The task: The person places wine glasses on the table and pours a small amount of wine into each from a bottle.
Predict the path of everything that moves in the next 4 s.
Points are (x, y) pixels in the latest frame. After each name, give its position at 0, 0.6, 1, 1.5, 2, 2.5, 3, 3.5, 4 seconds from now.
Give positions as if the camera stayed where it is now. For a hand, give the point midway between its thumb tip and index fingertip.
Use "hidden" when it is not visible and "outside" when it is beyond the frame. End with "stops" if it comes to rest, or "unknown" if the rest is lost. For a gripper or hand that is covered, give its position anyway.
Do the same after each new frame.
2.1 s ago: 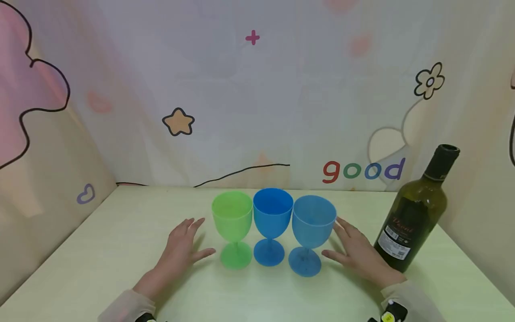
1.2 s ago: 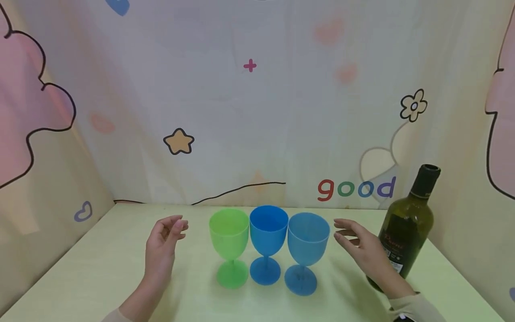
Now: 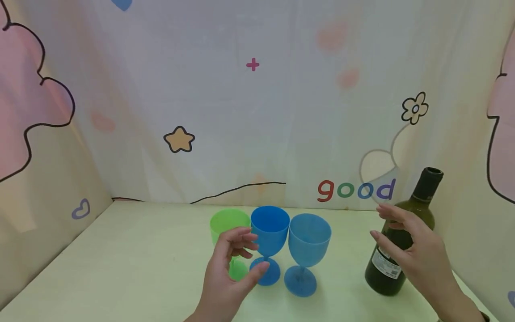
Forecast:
left hand: (261, 237) (288, 249) (295, 256) (299, 258) (306, 247) stops
right hand: (369, 215) (419, 219) (421, 221) (415, 221) (402, 227) (400, 228) stops

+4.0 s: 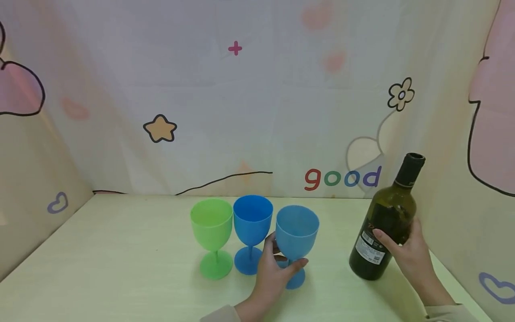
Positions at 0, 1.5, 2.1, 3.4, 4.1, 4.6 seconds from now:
dark green wine bottle: (385, 224) (384, 225) (386, 228) (386, 213) (376, 229) (372, 235)
right hand: (382, 216) (373, 221) (375, 222) (376, 209) (370, 226) (370, 238)

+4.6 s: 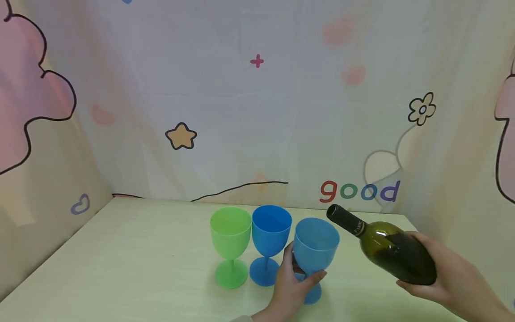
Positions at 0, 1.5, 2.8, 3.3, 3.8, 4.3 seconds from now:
right hand: (392, 255) (402, 257) (404, 250) stops

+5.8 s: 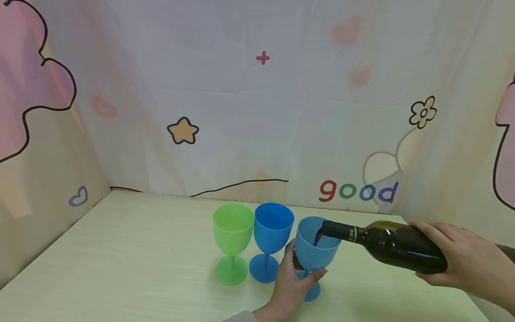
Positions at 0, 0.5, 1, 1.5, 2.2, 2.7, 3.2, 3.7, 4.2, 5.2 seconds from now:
dark green wine bottle: (401, 246) (401, 246) (401, 245) (401, 246) (402, 247) (402, 249) (402, 250) (402, 251) (405, 253) (410, 256)
right hand: (404, 247) (405, 247) (405, 247) (403, 246) (405, 248) (404, 252) (404, 253) (404, 254) (406, 255) (410, 259)

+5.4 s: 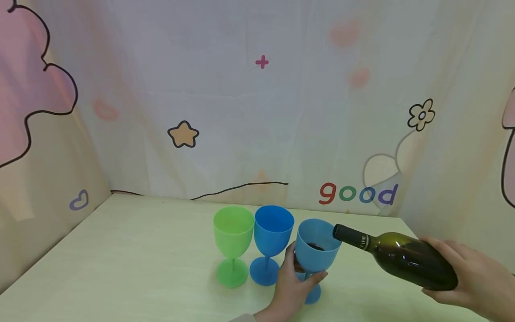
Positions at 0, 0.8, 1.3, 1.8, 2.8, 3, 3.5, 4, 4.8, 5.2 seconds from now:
dark green wine bottle: (412, 260) (416, 263) (413, 263) (407, 261) (413, 252) (416, 251) (409, 255) (400, 256) stops
left hand: (312, 246) (311, 246) (311, 247) (311, 246) (308, 251) (306, 252) (302, 259) (292, 261) (280, 260) (273, 257)
right hand: (412, 261) (416, 265) (413, 265) (409, 263) (407, 250) (408, 244) (398, 247) (391, 249) (386, 251) (387, 251)

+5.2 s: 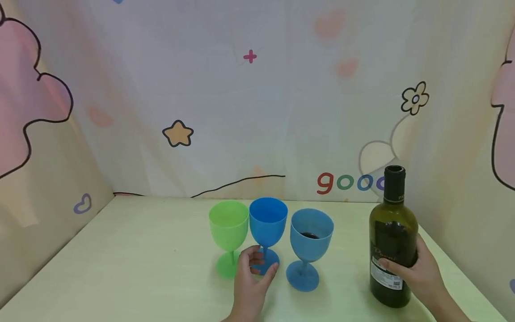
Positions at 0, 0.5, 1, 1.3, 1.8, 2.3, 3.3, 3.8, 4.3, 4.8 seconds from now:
dark blue plastic wine glass: (267, 234) (267, 234) (267, 234) (267, 235) (268, 236) (269, 239) (269, 247) (270, 252) stops
left hand: (271, 248) (264, 240) (265, 229) (267, 227) (268, 230) (269, 231) (270, 237) (271, 240) stops

